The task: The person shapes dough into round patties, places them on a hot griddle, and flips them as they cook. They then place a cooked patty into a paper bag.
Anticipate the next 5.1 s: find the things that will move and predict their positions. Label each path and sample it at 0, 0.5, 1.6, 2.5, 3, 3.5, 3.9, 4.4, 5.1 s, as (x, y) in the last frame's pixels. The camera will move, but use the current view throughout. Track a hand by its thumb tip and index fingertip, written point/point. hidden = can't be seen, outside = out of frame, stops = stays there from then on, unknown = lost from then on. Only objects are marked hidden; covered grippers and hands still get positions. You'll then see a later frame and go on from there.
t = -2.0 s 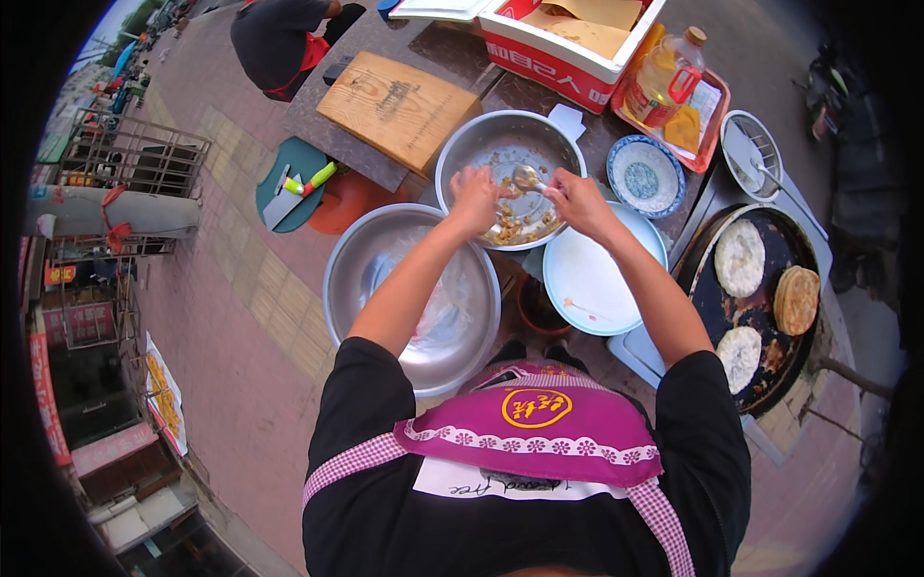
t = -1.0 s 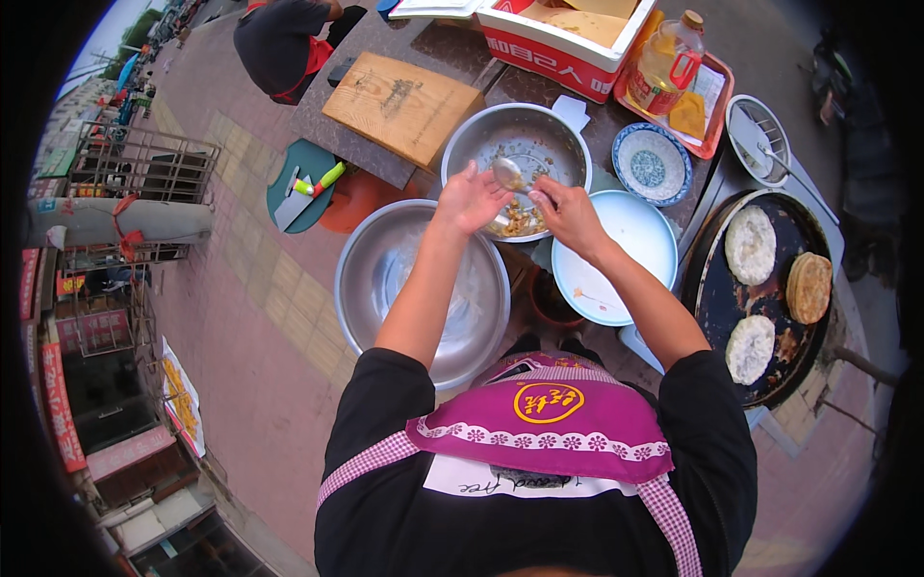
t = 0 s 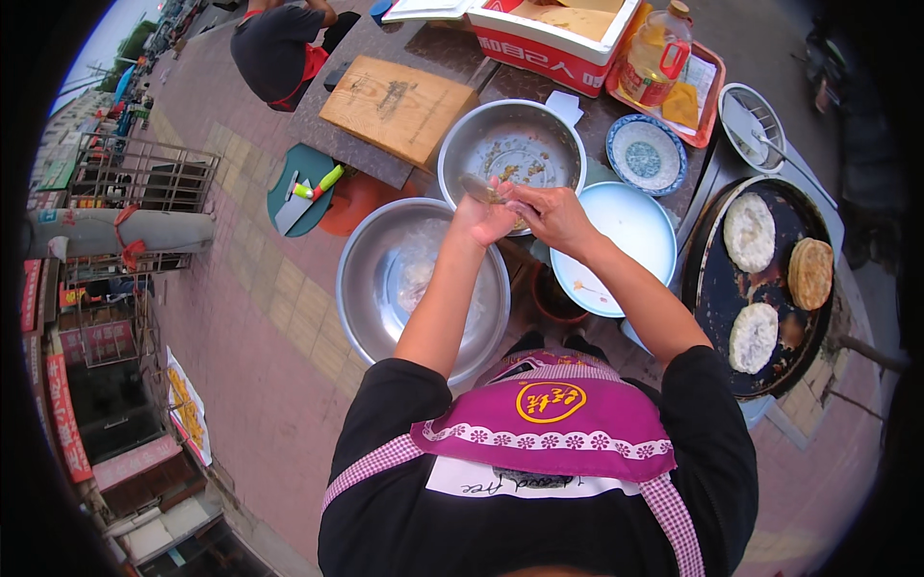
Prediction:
metal spoon: (485, 192) (522, 180) (527, 173) (521, 157) (525, 163) (544, 164) (555, 174) (540, 175) (536, 173)
left hand: (489, 172)/(517, 174) (465, 166)/(516, 168) (433, 186)/(490, 167) (513, 182)/(515, 182) (524, 190)/(528, 194) (532, 189)/(530, 184) (541, 196)/(541, 183) (526, 199)/(526, 193) (513, 194)/(513, 187)
right hand: (524, 200)/(517, 190) (539, 191)/(543, 190) (540, 192)/(545, 191) (543, 177)/(537, 165) (539, 124)/(511, 170) (573, 129)/(511, 159) (585, 131)/(516, 145) (591, 133)/(525, 151) (576, 127)/(523, 160)

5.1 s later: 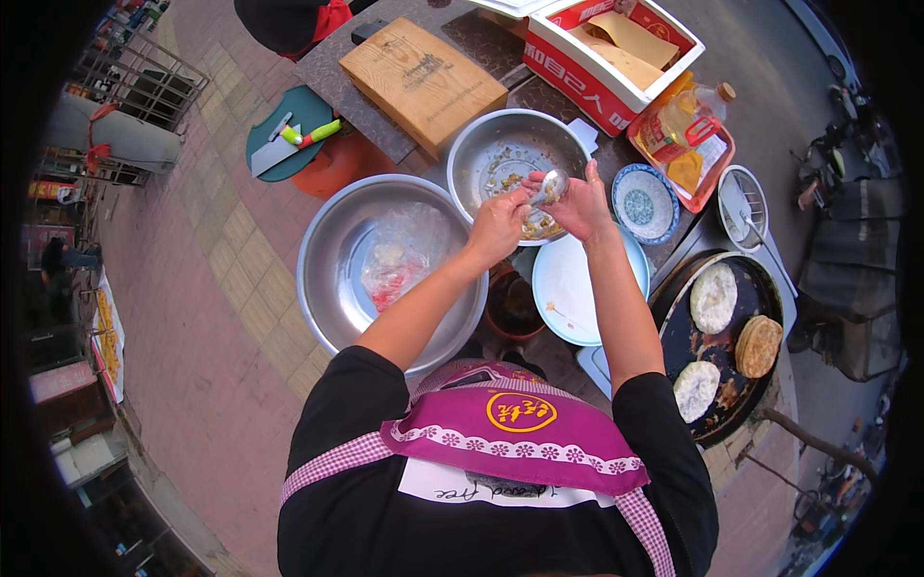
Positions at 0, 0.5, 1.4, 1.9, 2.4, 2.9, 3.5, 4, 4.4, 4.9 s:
metal spoon: (547, 190) (553, 176) (530, 180) (512, 171) (525, 176) (538, 186) (508, 174) (534, 180) (526, 176) (525, 181)
left hand: (519, 203)/(520, 197) (524, 201)/(526, 190) (512, 204)/(507, 205) (497, 197)/(496, 197) (508, 205)/(511, 199) (522, 213)/(518, 212) (495, 199)/(494, 197) (515, 211)/(514, 209) (509, 206)/(506, 205) (507, 203)/(507, 200)
right hand: (596, 160)/(534, 173) (557, 168)/(522, 179) (547, 211)/(531, 180) (547, 212)/(524, 184) (589, 152)/(530, 168) (585, 155)/(545, 159) (604, 161)/(549, 167) (612, 156)/(557, 153) (598, 154)/(560, 165) (605, 161)/(557, 153)

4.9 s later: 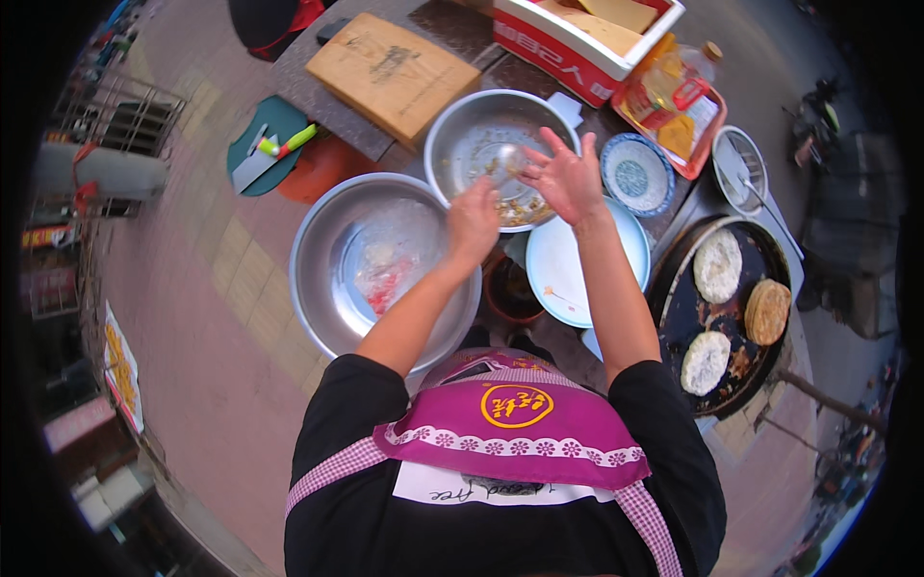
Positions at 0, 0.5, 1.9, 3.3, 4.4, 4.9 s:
metal spoon: (507, 164) (485, 155) (509, 157) (496, 157) (489, 151) (504, 157)
left hand: (491, 190)/(490, 187) (472, 184)/(471, 186) (496, 191)/(496, 187) (481, 181)/(478, 180) (481, 180)/(477, 177) (486, 185)/(483, 185)
right hand: (589, 134)/(538, 131) (582, 136)/(525, 127) (591, 143)/(535, 132) (527, 199)/(504, 187) (548, 195)/(512, 191) (557, 202)/(511, 195)

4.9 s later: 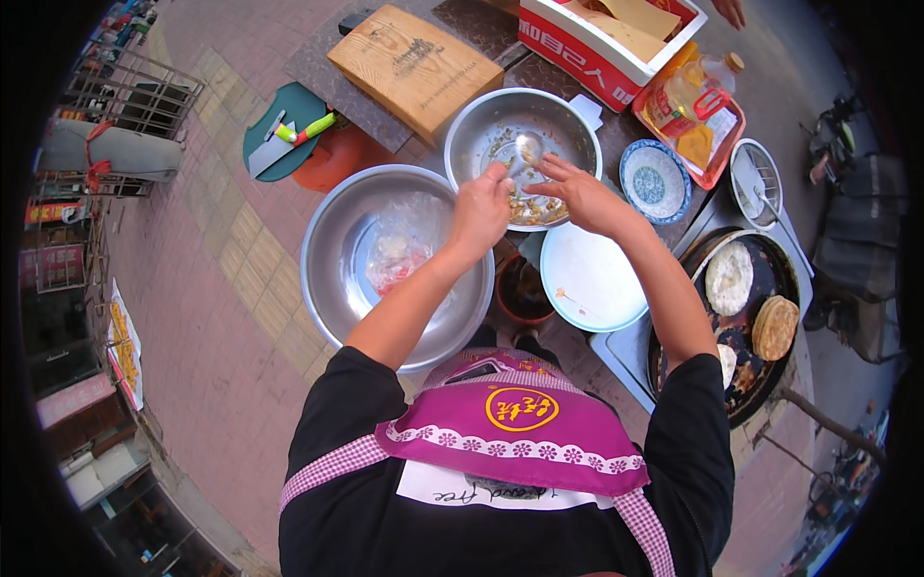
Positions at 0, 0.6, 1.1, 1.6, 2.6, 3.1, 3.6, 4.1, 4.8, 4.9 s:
metal spoon: (524, 156) (502, 150) (546, 162) (529, 145) (547, 161) (558, 166) (535, 172) (534, 169) (522, 169) (520, 169)
left hand: (505, 182)/(502, 183) (497, 178)/(495, 177) (523, 194)/(522, 194) (534, 166)/(536, 173) (511, 162)/(512, 162) (516, 174)/(511, 167) (509, 189)/(509, 186) (509, 170)/(516, 172) (530, 174)/(548, 161) (553, 203)/(556, 178)
right hand: (574, 204)/(529, 194) (576, 199)/(536, 195) (552, 204)/(530, 166) (534, 198)/(549, 184) (590, 184)/(586, 184) (587, 174)/(596, 188) (568, 195)/(573, 206) (561, 177)/(572, 182) (544, 140)/(529, 160) (561, 122)/(556, 149)

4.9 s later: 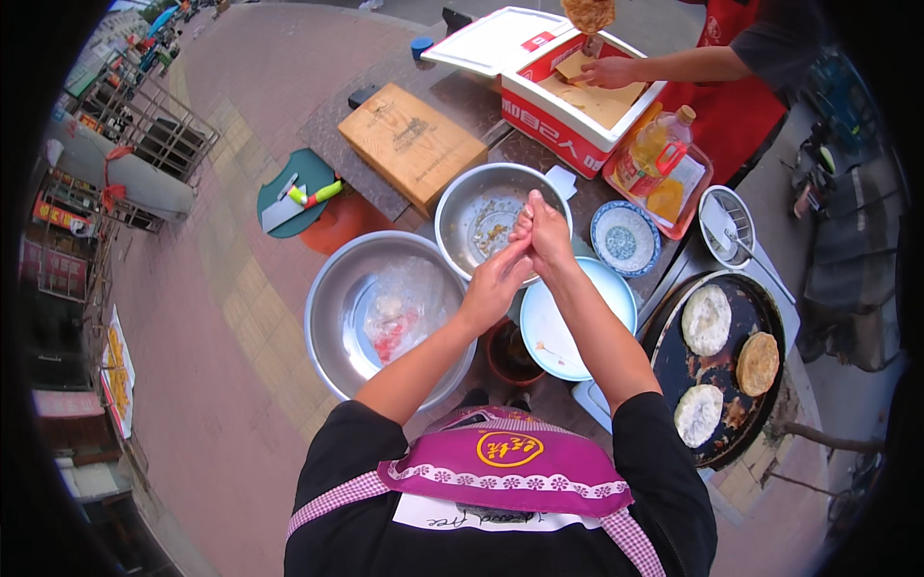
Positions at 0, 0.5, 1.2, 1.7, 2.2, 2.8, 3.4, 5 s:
long-handled metal spatula: (746, 251) (746, 251) (746, 251) (742, 249) (755, 251) (729, 454) (725, 432) (727, 442)
left hand: (523, 261)/(527, 240) (504, 256)/(500, 245) (516, 257)/(516, 261) (542, 294)/(541, 301) (539, 286)/(541, 292) (590, 312)/(590, 317) (600, 333)/(601, 336) (624, 336)/(626, 339)
right hand: (531, 190)/(527, 214) (517, 219)/(509, 213) (598, 260)/(576, 268) (744, 245)/(745, 246) (758, 256)/(757, 257) (725, 469)/(723, 473) (728, 408)/(723, 422) (726, 422)/(726, 436)

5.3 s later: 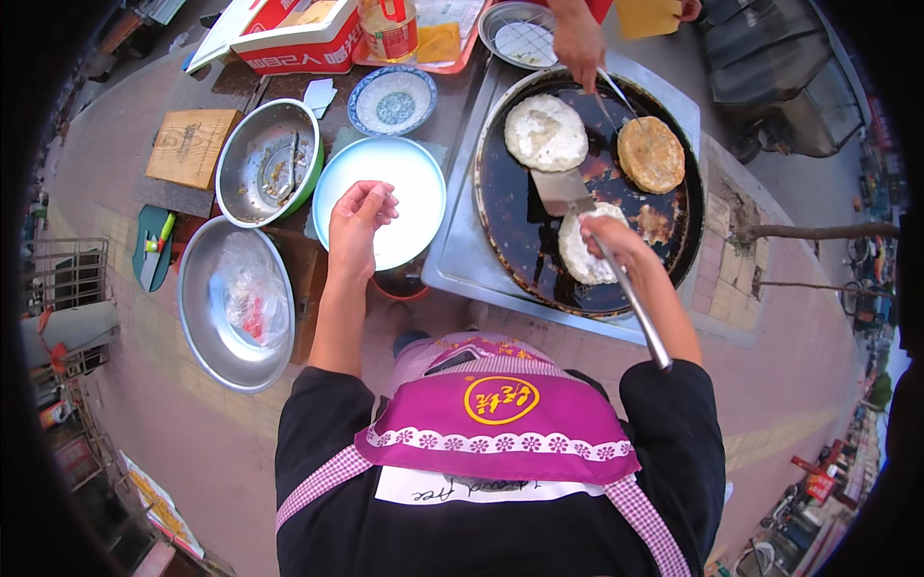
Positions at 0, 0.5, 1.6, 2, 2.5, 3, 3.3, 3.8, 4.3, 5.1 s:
long-handled metal spatula: (599, 245) (641, 199) (568, 223) (582, 213) (591, 149) (649, 255) (656, 242) (619, 215) (562, 246) (566, 231)
round dough patty: (546, 134) (563, 112) (559, 128) (563, 135) (541, 146) (531, 162) (531, 162) (531, 162) hidden hidden
golden-brown patty: hidden hidden (653, 157) (653, 157) (653, 157) (653, 157) (655, 155) (611, 124) (532, 162) (525, 163)
left hand: (380, 187)/(390, 190) (386, 192)/(394, 192) (390, 197)/(398, 200) (407, 196)/(415, 199) (399, 197)/(407, 200) (391, 181)/(399, 184) (401, 169)/(409, 173) (405, 161)/(412, 166) (368, 163)/(374, 167) (334, 161)/(342, 165)
right hand: (580, 219)/(591, 237) (622, 170)/(626, 187) (558, 176)/(560, 202) (579, 179)/(579, 205) (587, 159)/(598, 168) (647, 242)/(643, 264) (652, 215)/(653, 236) (615, 178)/(614, 200) (550, 209)/(554, 233) (555, 203)/(570, 219)

